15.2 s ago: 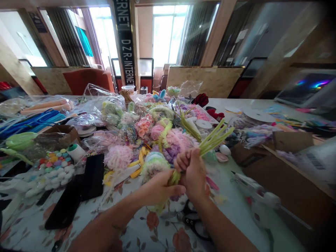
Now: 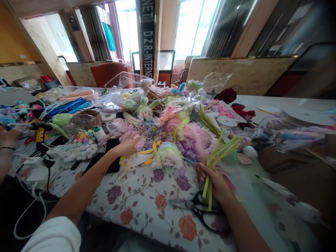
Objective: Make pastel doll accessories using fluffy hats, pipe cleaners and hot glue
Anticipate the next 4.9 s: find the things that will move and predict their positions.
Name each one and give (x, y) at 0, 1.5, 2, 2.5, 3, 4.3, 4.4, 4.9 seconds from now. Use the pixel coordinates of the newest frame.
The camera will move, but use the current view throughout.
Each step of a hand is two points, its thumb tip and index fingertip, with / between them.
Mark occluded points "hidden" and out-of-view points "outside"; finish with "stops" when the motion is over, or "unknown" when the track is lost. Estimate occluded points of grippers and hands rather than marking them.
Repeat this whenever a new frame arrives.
bunch of light green pipe cleaners: (215, 161) (216, 163) (215, 163) (214, 163) (214, 162) (175, 138) (177, 132) (200, 104)
doll head with green fluffy hat: (169, 157) (169, 157) (169, 157) (170, 156) (168, 172) (149, 148) stops
pink and purple fluffy hats: (196, 141) (196, 141) (196, 141) (196, 141) (196, 141) (194, 139) (195, 137) (206, 131)
right hand: (198, 164)/(198, 165) (199, 165)/(197, 165) (200, 165)/(198, 166) (200, 165)/(198, 166) (199, 164)/(198, 166) (188, 142)/(188, 132) (191, 138)/(190, 133) (206, 118)/(210, 117)

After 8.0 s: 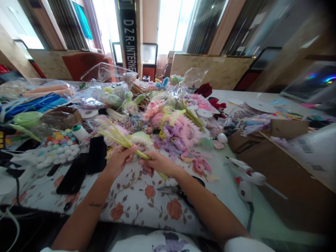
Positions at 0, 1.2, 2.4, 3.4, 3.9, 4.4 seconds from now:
bunch of light green pipe cleaners: (131, 147) (133, 136) (143, 157) (231, 114) (193, 110) (182, 105)
bunch of olive green pipe cleaners: (193, 118) (193, 118) (193, 118) (193, 118) (195, 116) (183, 107)
left hand: (137, 147)/(136, 149) (125, 133)/(123, 134) (171, 190)/(178, 182) (123, 141)/(123, 145) (151, 159)/(154, 154) (150, 159)/(153, 151)
right hand: (140, 161)/(147, 163) (153, 139)/(153, 146) (172, 169)/(173, 176) (230, 135)/(222, 140) (197, 107)/(197, 110) (188, 118)/(189, 116)

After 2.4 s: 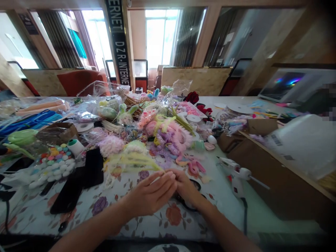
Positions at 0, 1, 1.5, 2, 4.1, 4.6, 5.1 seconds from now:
bunch of light green pipe cleaners: (138, 163) (208, 117) (181, 116) (171, 113) hidden hidden hidden
bunch of olive green pipe cleaners: (183, 122) (183, 122) (184, 122) (173, 115) hidden hidden hidden
left hand: (166, 192)/(172, 185) (119, 151)/(119, 154) (147, 166)/(149, 161) (146, 165)/(148, 158) unknown
right hand: (166, 173)/(168, 180) (211, 136)/(207, 141) (185, 114)/(186, 117) (178, 124)/(180, 122) (166, 161)/(164, 156) (165, 166)/(160, 161) (163, 169)/(158, 166)

